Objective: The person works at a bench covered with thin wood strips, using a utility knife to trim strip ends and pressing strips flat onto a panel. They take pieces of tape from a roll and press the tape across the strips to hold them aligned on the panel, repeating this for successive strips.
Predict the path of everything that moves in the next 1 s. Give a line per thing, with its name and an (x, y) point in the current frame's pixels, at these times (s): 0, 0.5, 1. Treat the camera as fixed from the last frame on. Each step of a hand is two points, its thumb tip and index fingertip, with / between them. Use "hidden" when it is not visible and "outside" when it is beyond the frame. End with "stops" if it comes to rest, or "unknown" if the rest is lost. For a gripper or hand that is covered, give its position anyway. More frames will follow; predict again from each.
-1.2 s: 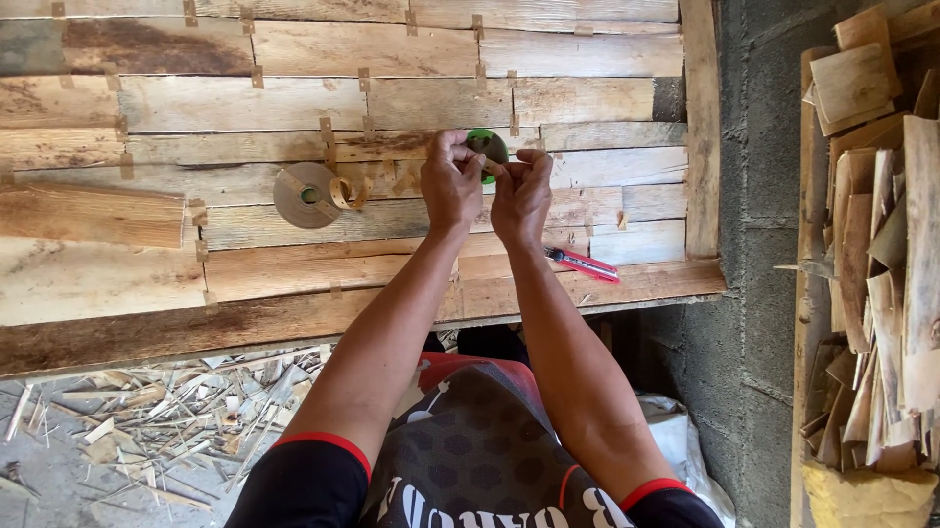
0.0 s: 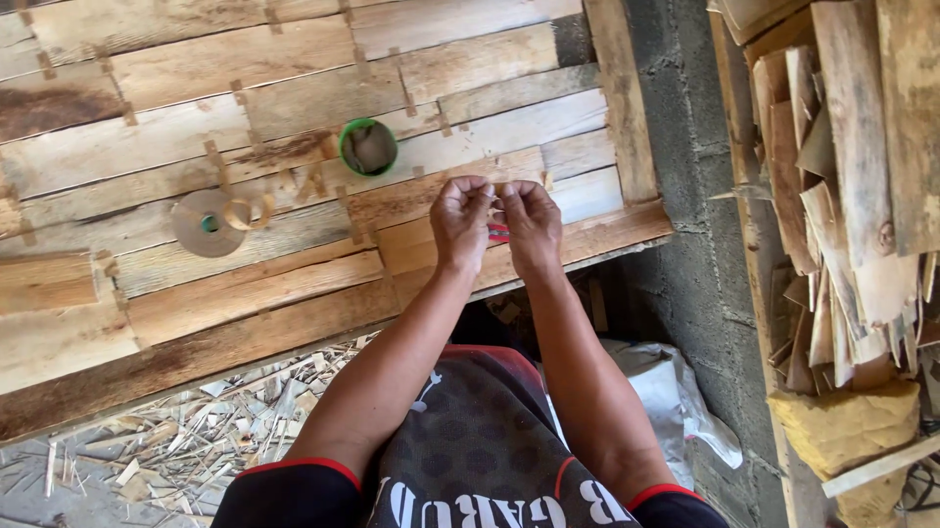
small piece of brown tape: (496, 195) (648, 213) (633, 205)
left hand: (491, 187)/(487, 184) (623, 264)/(621, 224) (621, 258)/(618, 221)
right hand: (506, 188)/(503, 191) (662, 204)/(658, 203) (633, 200)/(631, 202)

